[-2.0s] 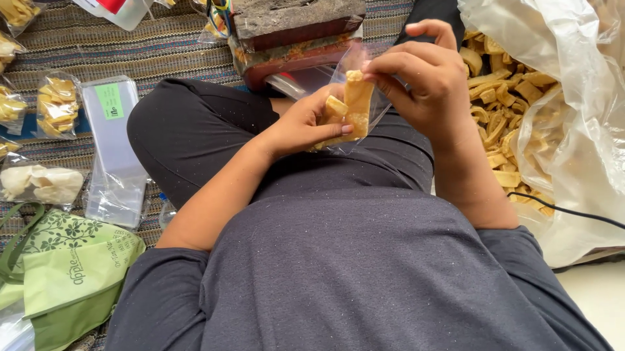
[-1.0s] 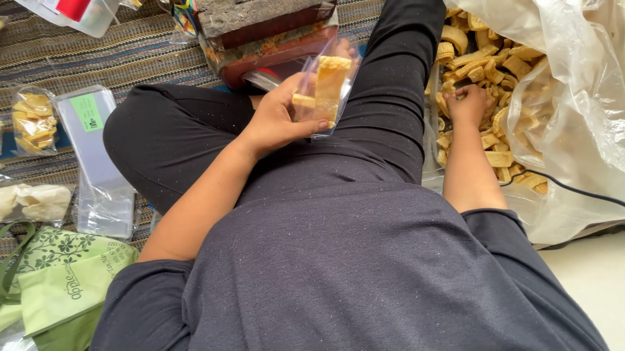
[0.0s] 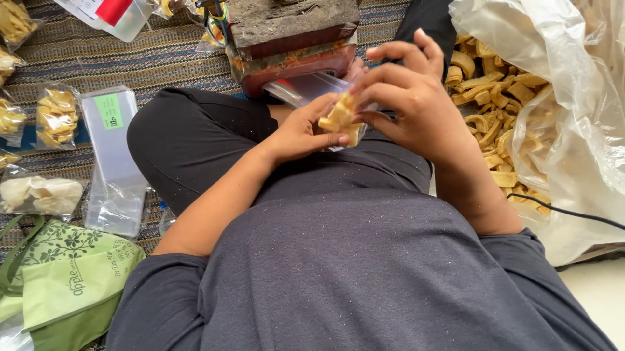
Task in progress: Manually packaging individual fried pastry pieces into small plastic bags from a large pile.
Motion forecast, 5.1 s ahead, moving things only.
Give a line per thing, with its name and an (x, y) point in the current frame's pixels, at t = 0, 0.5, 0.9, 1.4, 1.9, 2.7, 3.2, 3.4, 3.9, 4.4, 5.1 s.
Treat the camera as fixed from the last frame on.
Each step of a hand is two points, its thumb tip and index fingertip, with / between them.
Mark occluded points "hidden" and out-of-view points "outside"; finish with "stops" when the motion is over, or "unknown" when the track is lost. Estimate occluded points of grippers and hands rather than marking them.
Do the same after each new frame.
small clear plastic bag with pastry pieces: (342, 117) (342, 106) (342, 111) (345, 132) (336, 144) (323, 138) (314, 105) (307, 90) (303, 53) stops
left hand: (345, 143)/(350, 104) (343, 131)/(343, 93) (323, 114)/(323, 82) (315, 128)/(316, 121) (301, 140)/(298, 132) (293, 133)/(295, 119) (291, 64)/(289, 70) (280, 41)/(288, 44) (259, 7)/(264, 13) (259, 4)/(263, 8) (259, 5)/(261, 7)
right hand: (355, 113)/(361, 108) (363, 118)/(375, 82) (371, 110)/(379, 105) (381, 134)/(391, 129) (396, 147)/(401, 141) (360, 134)/(361, 110) (350, 66)/(348, 66) (338, 42)/(334, 43) outside/(323, 0) outside outside

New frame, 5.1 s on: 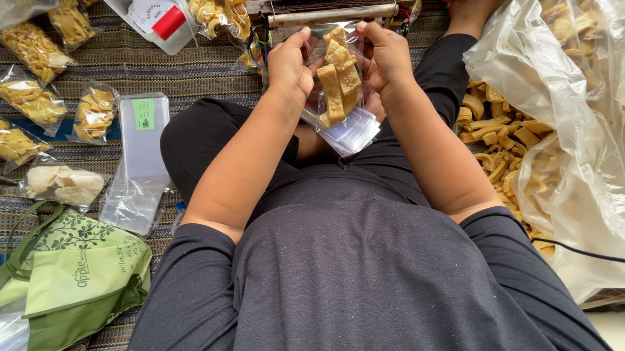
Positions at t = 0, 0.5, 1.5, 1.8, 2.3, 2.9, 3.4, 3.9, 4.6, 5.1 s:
small clear plastic bag with pastry pieces: (338, 75) (331, 113) (313, 125) (331, 130) (377, 75) hidden hidden hidden hidden hidden
small clear plastic bag: hidden hidden hidden hidden hidden hidden (358, 122) (340, 134) (327, 121) (343, 120)
left hand: (302, 31)/(303, 33) (318, 95)/(315, 96) (294, 100)/(294, 106) (315, 125)/(298, 84) (277, 101)/(313, 95) (327, 136)/(328, 132) (322, 140)/(313, 89) (339, 144)/(327, 105) (331, 132)/(324, 121) (335, 130)/(344, 115)
right hand: (366, 25)/(361, 29) (370, 95)/(372, 85) (366, 125)/(380, 116) (334, 156)/(339, 143) (401, 104)/(393, 82) (358, 143)/(357, 115) (404, 99)/(398, 98) (336, 162)/(341, 140) (487, 134)/(495, 113) (472, 125)/(480, 87)

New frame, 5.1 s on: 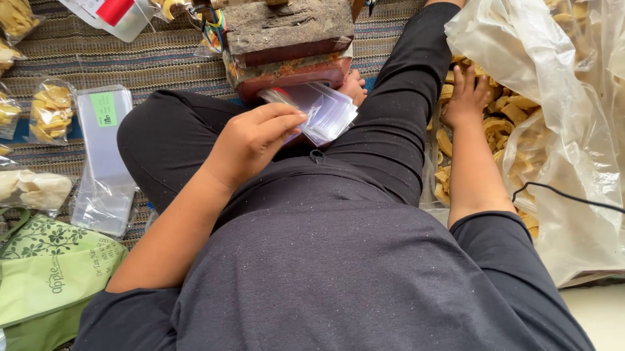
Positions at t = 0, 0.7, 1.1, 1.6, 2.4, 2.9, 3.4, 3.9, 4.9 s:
small clear plastic bag: (301, 122) (309, 128) (324, 128) (294, 125) (303, 121) (300, 117) (304, 94) (286, 98) (294, 105)
pair of curved yellow pastry pieces: hidden (460, 93) (475, 155) (360, 151) (325, 138) (293, 123) (315, 115) (303, 119) (295, 117)
left hand: (294, 133)/(301, 117) (296, 144)/(326, 111) (325, 151)/(358, 112) (320, 157)/(337, 115) (313, 150)/(327, 115) (320, 154)/(343, 124) (306, 125)/(311, 91) (291, 110)/(295, 97) (298, 113)/(291, 106)
right hand: (453, 107)/(460, 66) (447, 104)/(467, 91) (462, 188)/(496, 130) (342, 157)/(380, 141) (317, 149)/(333, 106) (325, 144)/(322, 113) (349, 140)/(362, 109) (333, 144)/(351, 115) (325, 142)/(345, 113)

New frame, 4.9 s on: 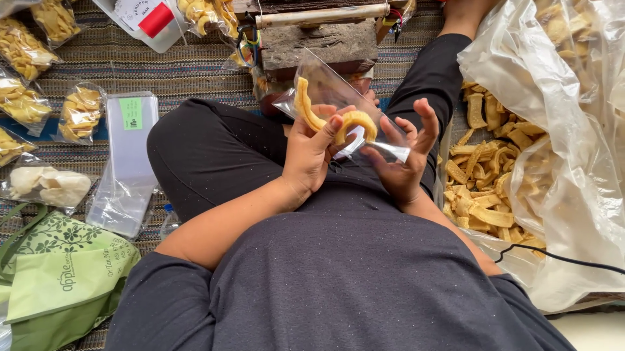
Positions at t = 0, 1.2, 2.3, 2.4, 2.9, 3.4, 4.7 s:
small clear plastic bag: (334, 107) (329, 111) (334, 116) (338, 111) (355, 151) (339, 106) (365, 121)
pair of curved yellow pastry pieces: (334, 119) (330, 125) (333, 119) (333, 111) (351, 156) (343, 132) (353, 138)
left hand: (338, 115)/(330, 109) (337, 115)/(328, 108) (349, 128)/(335, 113) (360, 133)/(344, 113) (345, 167)/(372, 122) (341, 122)/(347, 96) (361, 149)/(359, 113)
right hand: (359, 145)/(382, 118) (356, 167)/(360, 139) (380, 134)/(364, 138) (376, 133)/(355, 132) (380, 155)/(372, 162) (446, 167)/(456, 154) (489, 117)/(512, 100)

